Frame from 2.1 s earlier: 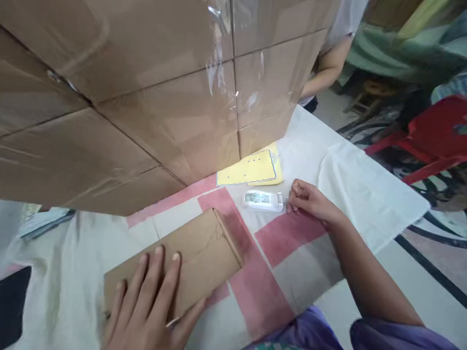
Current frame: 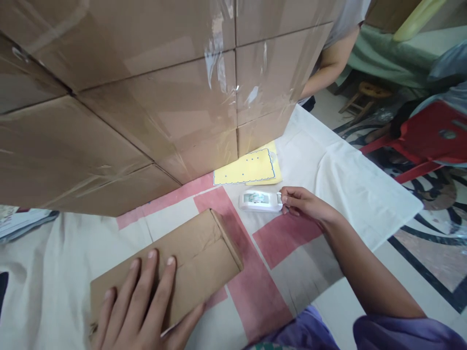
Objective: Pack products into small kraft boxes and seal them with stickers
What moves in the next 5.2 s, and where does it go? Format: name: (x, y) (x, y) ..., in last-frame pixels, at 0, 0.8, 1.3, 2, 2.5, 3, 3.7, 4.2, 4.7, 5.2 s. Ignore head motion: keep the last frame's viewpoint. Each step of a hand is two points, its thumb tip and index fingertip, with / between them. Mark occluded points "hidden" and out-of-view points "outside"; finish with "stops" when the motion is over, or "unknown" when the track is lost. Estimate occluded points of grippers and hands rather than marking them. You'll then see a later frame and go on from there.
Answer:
small kraft box: (169, 267) (169, 267) (176, 267) (168, 330) outside outside (177, 297) (176, 304) (177, 296) (179, 283)
piece of clear tape: (282, 197) (285, 206) (245, 290) outside outside outside outside (165, 312) (169, 286) (174, 265)
left hand: (189, 301)/(176, 262) (195, 290)/(171, 262) (197, 286)/(173, 258) (182, 330)/(149, 296) outside outside outside (169, 307)/(161, 298) (174, 283)/(162, 283) (170, 265)/(165, 254)
right hand: (279, 198)/(286, 205) (281, 201)/(287, 206) (253, 286)/(249, 271) outside/(215, 329) outside outside (195, 286)/(180, 267) (198, 281)/(183, 263) stops

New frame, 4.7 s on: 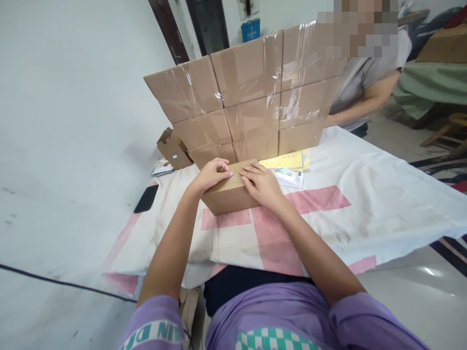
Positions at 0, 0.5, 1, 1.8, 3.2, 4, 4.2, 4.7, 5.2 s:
small kraft box: (231, 189) (232, 188) (232, 189) (230, 191) (237, 194) (224, 177) (239, 176) (232, 175) (228, 173)
small white sticker: hidden hidden hidden hidden (178, 192) (281, 149) (289, 156) (282, 159) (282, 159)
left hand: (234, 174)/(229, 176) (233, 173)/(231, 171) (228, 182)/(233, 179) (214, 203)/(198, 185) (174, 190)/(178, 196) (278, 153)/(274, 154) (285, 158)/(282, 161) (263, 152)/(262, 153) (210, 175)/(215, 169)
right hand: (244, 178)/(238, 174) (243, 178)/(238, 175) (243, 179)/(237, 175) (256, 171)/(254, 162) (260, 173)/(256, 171) (249, 181)/(252, 164) (248, 183)/(253, 163) (246, 184)/(255, 163) (247, 180)/(256, 159)

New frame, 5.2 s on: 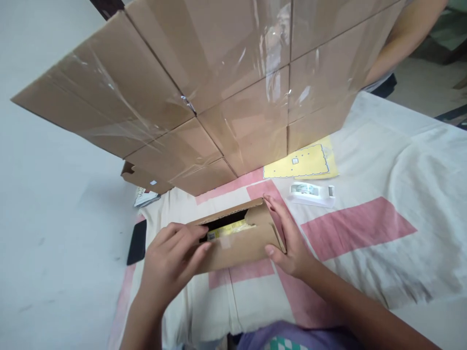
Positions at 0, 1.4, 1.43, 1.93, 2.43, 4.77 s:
white Super Meal snack packet: (146, 197) (146, 197) (146, 197) (146, 197) (146, 197) (141, 185)
left hand: (202, 244)/(207, 234) (223, 229)/(222, 218) (223, 229)/(222, 219) (243, 261)/(232, 228) (234, 254)/(229, 229) (144, 186)/(137, 188)
right hand: (263, 246)/(269, 199) (262, 245)/(262, 217) (262, 245)/(261, 217) (262, 246)/(260, 219) (257, 271)/(255, 223) (159, 180)/(155, 164)

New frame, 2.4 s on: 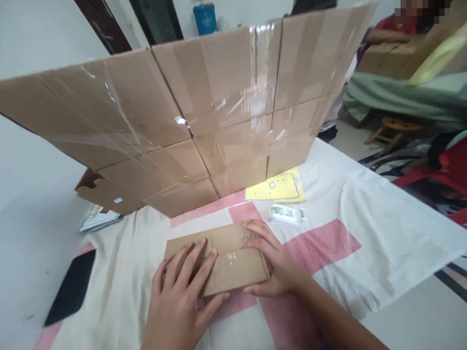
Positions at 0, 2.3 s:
small kraft box: (106, 194) (95, 186)
white Super Meal snack packet: (100, 218) (97, 201)
left hand: (216, 282)/(215, 253) (101, 203)/(89, 205)
right hand: (244, 298)/(243, 244) (125, 196)/(125, 177)

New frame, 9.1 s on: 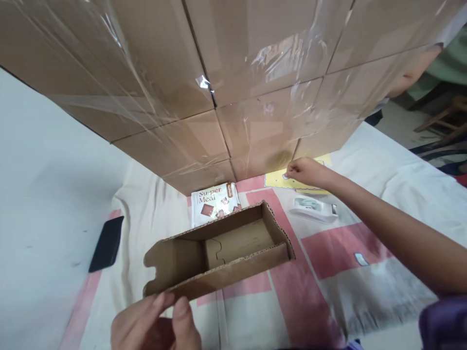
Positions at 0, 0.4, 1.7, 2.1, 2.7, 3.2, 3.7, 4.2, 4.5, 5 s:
small kraft box: (219, 253) (219, 253) (219, 253) (219, 253) (233, 268) (237, 254) (232, 246) (230, 249) (235, 253) (225, 257)
white Super Meal snack packet: (215, 203) (215, 203) (197, 195) (208, 207) (167, 259) (234, 234) (238, 233) (246, 252) (249, 254) (238, 259)
left hand: (192, 298)/(167, 299) (163, 311)/(144, 289) (145, 249)/(121, 235) (138, 261)/(139, 251) (86, 315)/(93, 282) (211, 243)/(211, 233) (211, 243)/(221, 227) (222, 275)/(232, 245) (215, 281)/(225, 255) (211, 312)/(213, 289)
right hand: (287, 176)/(293, 181) (266, 171)/(284, 176) (223, 170)/(213, 172) (239, 172)/(236, 190) (271, 226)/(259, 218) (282, 220)/(263, 214) (282, 218)/(262, 208) (279, 215)/(263, 208) (280, 218)/(266, 207) (271, 239)/(263, 216)

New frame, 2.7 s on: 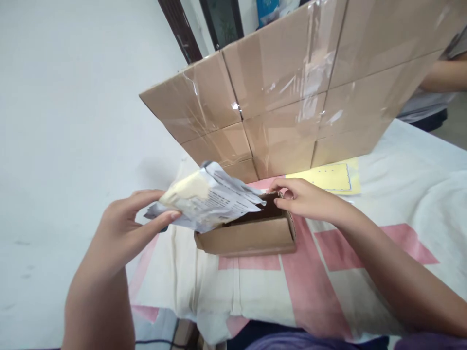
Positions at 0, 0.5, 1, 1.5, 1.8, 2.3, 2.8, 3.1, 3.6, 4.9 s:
small kraft box: (247, 231) (250, 222) (248, 217) (246, 220) (249, 222) (241, 218) (242, 219) (243, 224) (244, 218) (250, 222)
white Super Meal snack packet: (208, 199) (249, 205) (252, 208) (257, 220) (257, 216) (248, 215) (248, 215) (248, 215) (248, 215) hidden
left hand: (176, 210)/(177, 201) (232, 207)/(233, 205) (233, 212)/(241, 204) (238, 233)/(248, 218) (233, 229)/(241, 219) (228, 244)/(231, 233) (231, 243)/(233, 238) (229, 245)/(233, 241) (216, 245)/(200, 225) (245, 245)/(242, 212)
right hand: (277, 202)/(269, 197) (286, 198)/(272, 194) (288, 199)/(273, 192) (286, 198)/(274, 193) (286, 199)/(276, 192) (275, 208)/(271, 194) (274, 207)/(266, 193) (269, 206)/(266, 196) (265, 201)/(267, 192) (335, 198)/(343, 207)

